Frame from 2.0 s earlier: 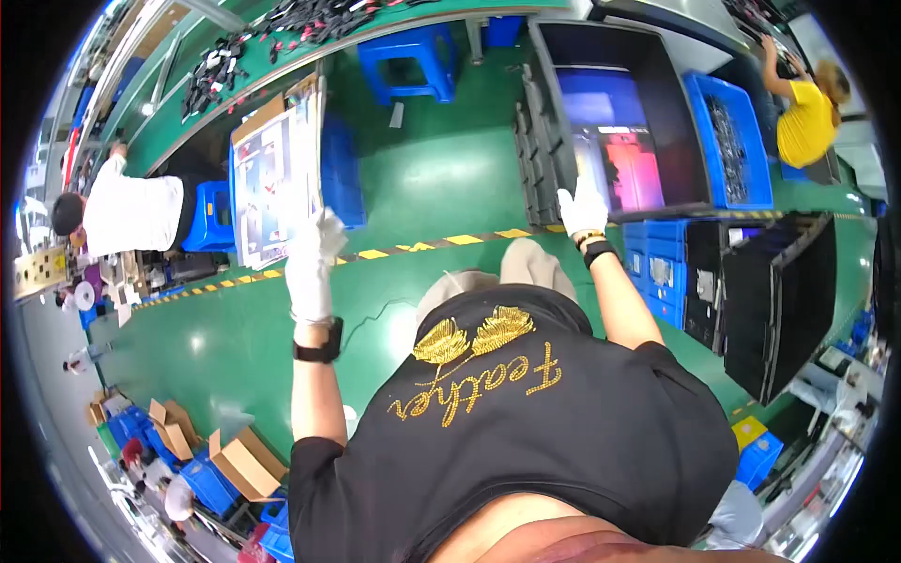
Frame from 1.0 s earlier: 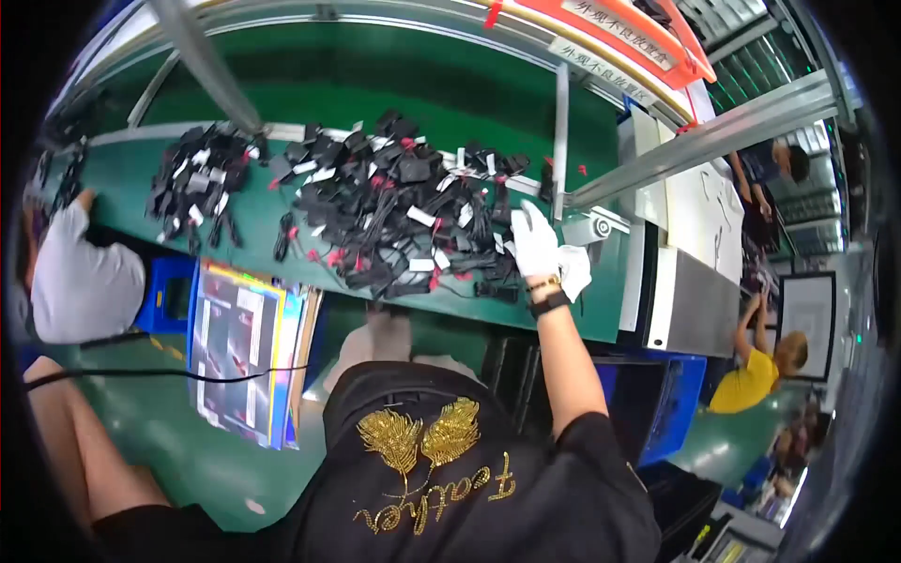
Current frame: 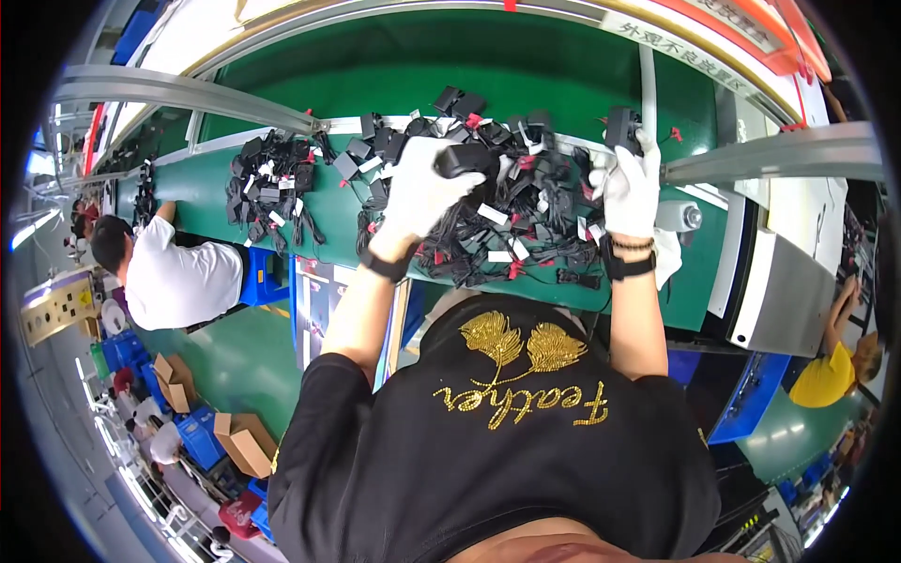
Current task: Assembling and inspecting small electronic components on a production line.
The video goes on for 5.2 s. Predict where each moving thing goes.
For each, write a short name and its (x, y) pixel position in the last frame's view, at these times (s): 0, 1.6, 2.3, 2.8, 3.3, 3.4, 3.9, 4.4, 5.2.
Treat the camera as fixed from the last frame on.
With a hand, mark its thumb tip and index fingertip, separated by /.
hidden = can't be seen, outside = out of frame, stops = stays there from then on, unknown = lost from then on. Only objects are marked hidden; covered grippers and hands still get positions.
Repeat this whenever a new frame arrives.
black power adapter with cord: (622, 129) (577, 226) (528, 211) (586, 219) (576, 228) (563, 234) (556, 226) (557, 240) (539, 213)
black power adapter with cord: (469, 107) (463, 107) (380, 167) (520, 217) (511, 213) (501, 225) (510, 225) (513, 251) (513, 222)
left hand: (475, 178)/(455, 147) (487, 113)/(472, 96) (331, 160)/(374, 128) (487, 182)/(534, 180) (510, 206)/(530, 180) (527, 229)/(519, 200) (544, 261)/(522, 188) (545, 265)/(525, 224) (543, 254)/(509, 185)
right hand: (619, 151)/(630, 129) (581, 245)/(583, 201) (517, 261)/(552, 177) (601, 231)/(603, 195) (596, 246)/(597, 206) (581, 259)/(581, 218) (558, 260)/(587, 203) (573, 215)/(559, 190) (508, 251)/(563, 194)

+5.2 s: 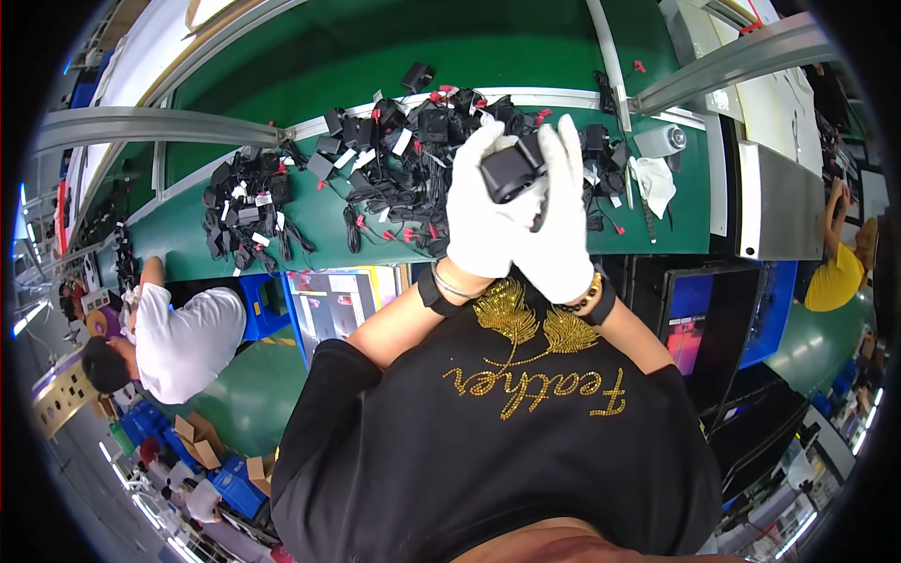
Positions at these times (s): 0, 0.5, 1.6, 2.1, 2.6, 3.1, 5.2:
black power adapter with cord: (534, 152) (609, 185) (697, 253) (703, 262) (709, 268) hidden hidden
black power adapter with cord: (507, 172) (562, 159) (670, 252) (683, 262) (683, 260) hidden hidden
left hand: (546, 193)/(496, 131) (421, 97)/(456, 77) (683, 272)/(683, 234) (687, 292)/(703, 241) (706, 202)/(697, 210) (751, 305)/(757, 272) (624, 261)/(618, 258)
right hand: (510, 198)/(552, 127) (655, 158)/(579, 117) (722, 254)/(692, 225) (736, 270)/(715, 238) (732, 282)/(707, 239) (707, 247)/(692, 217) (712, 280)/(709, 284)

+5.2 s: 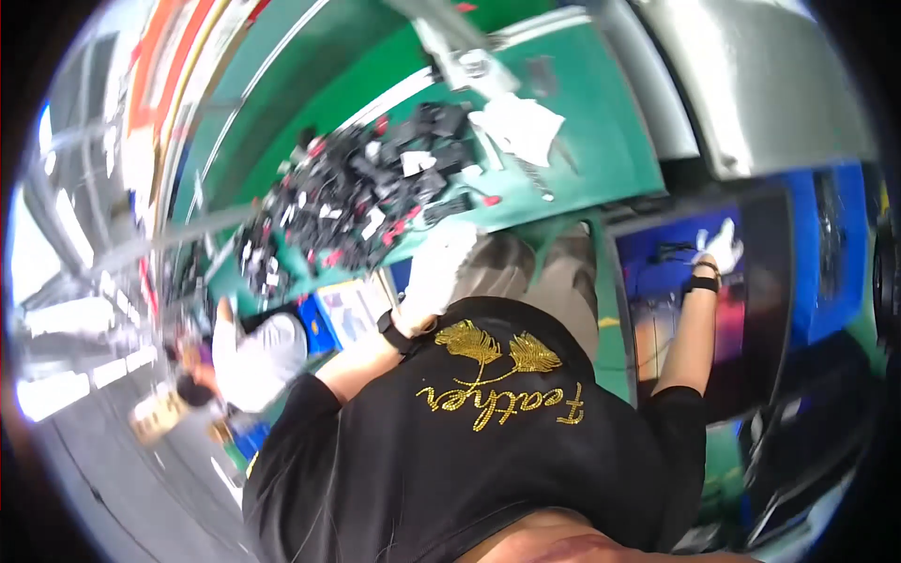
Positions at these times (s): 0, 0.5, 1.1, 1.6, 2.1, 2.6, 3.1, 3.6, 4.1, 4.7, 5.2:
black power adapter with cord: hidden (427, 117) (436, 120) (329, 177) (309, 221) (338, 217) (310, 234) (309, 234) (312, 233) (312, 233) (326, 231)
black power adapter with cord: hidden (454, 123) (464, 112) (351, 169) (313, 230) (326, 235) (312, 248) (313, 249) (311, 250) (312, 250) (336, 253)
left hand: (468, 240)/(475, 237) (422, 129)/(399, 115) (457, 114)/(447, 103) (332, 195)/(337, 163) (311, 235)/(322, 203) (333, 236)/(348, 223) (309, 250)/(322, 222) (311, 252)/(325, 222) (311, 249)/(328, 217) (311, 250)/(329, 219) (316, 254)/(344, 223)
right hand: (733, 218)/(736, 226) (770, 208)/(787, 226) (461, 119)/(481, 97) (371, 181)/(364, 125) (325, 221)/(319, 193) (328, 265)/(299, 222) (338, 281)/(321, 258) (339, 280)/(326, 274) (337, 276)/(313, 269) (336, 278)/(309, 265) (329, 268)/(311, 234)

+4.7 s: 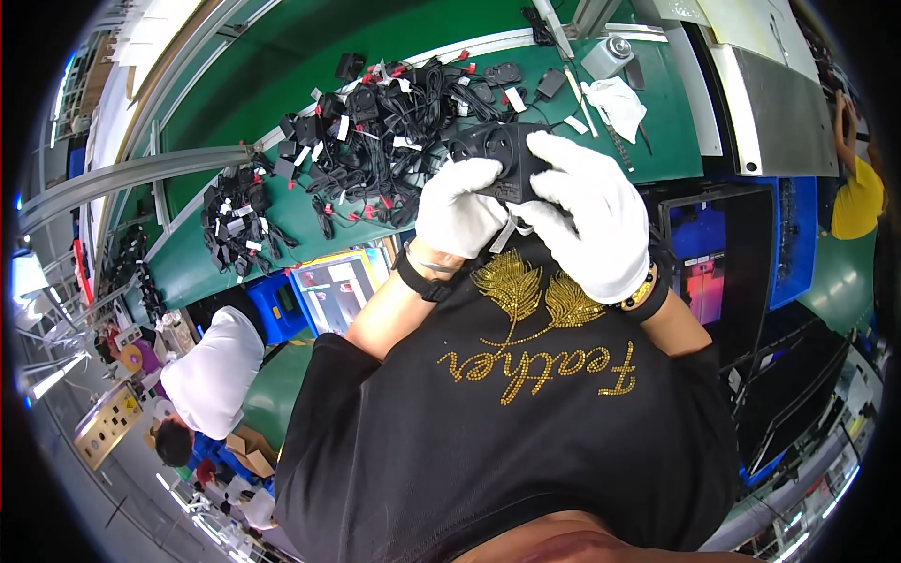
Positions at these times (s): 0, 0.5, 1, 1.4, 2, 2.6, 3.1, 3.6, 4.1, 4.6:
black power adapter with cord: (469, 146) (485, 149) (485, 149) (477, 153) (489, 150) (494, 168) (479, 165) (461, 142) (444, 140) (462, 162)
black power adapter with cord: (517, 160) (525, 175) (536, 170) (525, 170) (542, 163) (573, 154) (547, 148) (519, 130) (485, 154) (502, 199)
left hand: (479, 166)/(519, 133) (475, 173)/(528, 144) (510, 172)/(527, 136) (520, 177)/(515, 136) (514, 157)/(491, 104) (467, 110)/(506, 131) (449, 112)/(492, 154) (433, 119)/(469, 121) (465, 144)/(470, 127) (474, 182)/(492, 143)
right hand: (530, 204)/(546, 174) (567, 185)/(569, 136) (569, 129)/(549, 112) (548, 139)/(517, 134) (522, 195)/(554, 99) (602, 132)/(540, 145) (574, 139)/(536, 118) (514, 137)/(524, 101) (589, 108)/(588, 88) (602, 106)/(595, 89)

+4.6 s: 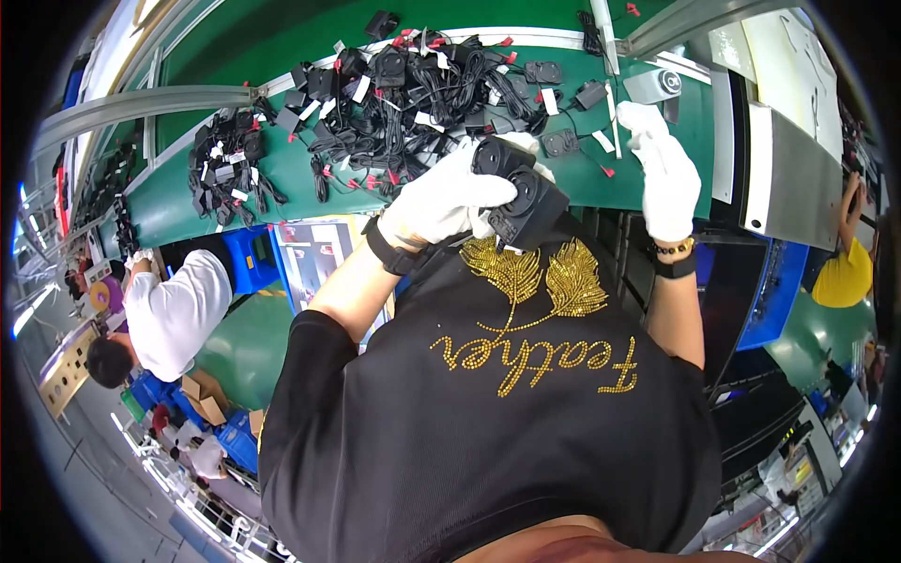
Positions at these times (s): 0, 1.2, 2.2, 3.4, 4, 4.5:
black power adapter with cord: (497, 160) (518, 158) (482, 134) (602, 121) (675, 195) (758, 341)
black power adapter with cord: (529, 208) (536, 212) (538, 172) (624, 79) (711, 233) (743, 367)
left hand: (507, 186)/(530, 147) (523, 189)/(542, 165) (521, 170)/(511, 120) (598, 166)/(580, 82) (700, 299)/(769, 185) (787, 288)/(779, 285)
right hand: (642, 136)/(640, 117) (610, 209)/(600, 184) (615, 222)/(609, 206) (564, 155)/(652, 75) (739, 252)/(710, 189) (752, 390)/(763, 349)

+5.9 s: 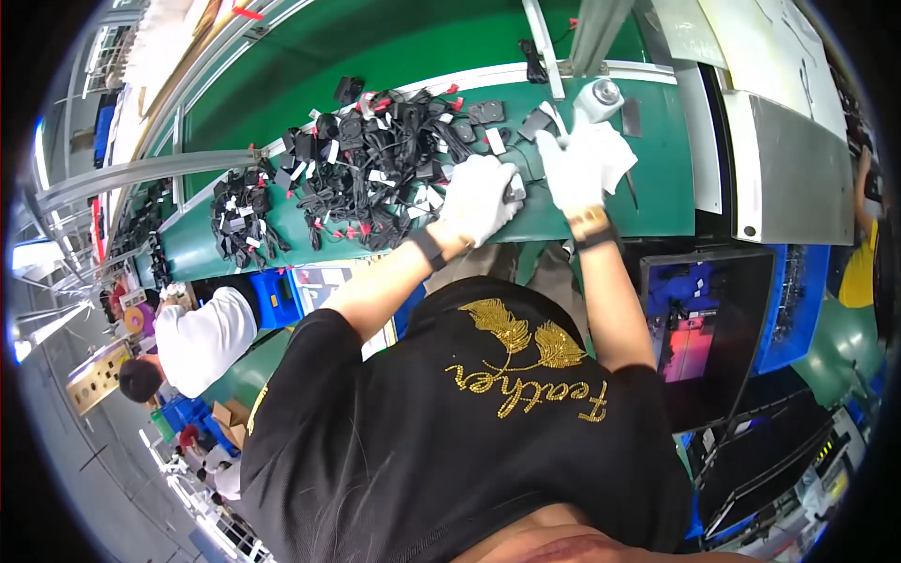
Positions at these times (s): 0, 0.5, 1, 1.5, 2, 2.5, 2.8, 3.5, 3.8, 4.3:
black power adapter with cord: (510, 186) (350, 165) (375, 147) (423, 155) (389, 179) (413, 193) (425, 185) (411, 184) stops
black power adapter with cord: (535, 125) (515, 112) (488, 110) (482, 128) (420, 185) (413, 198) (440, 204) (441, 205) (467, 189) (485, 184)
left hand: (516, 202)/(512, 179) (367, 183)/(349, 145) (336, 140)/(382, 119) (368, 129)/(424, 100) (363, 173)/(390, 133) (451, 230)/(396, 151) (446, 219)/(426, 151) (423, 208)/(404, 141) (430, 222)/(421, 147) (420, 214)/(424, 144)
right hand: (543, 138)/(569, 123) (528, 112)/(547, 88) (513, 118)/(519, 94) (544, 138)/(562, 69) (459, 178)/(473, 122) (440, 204)/(466, 135) (449, 189)/(456, 164) (445, 219)/(468, 140) (492, 168)/(493, 141) (478, 184)/(504, 142)

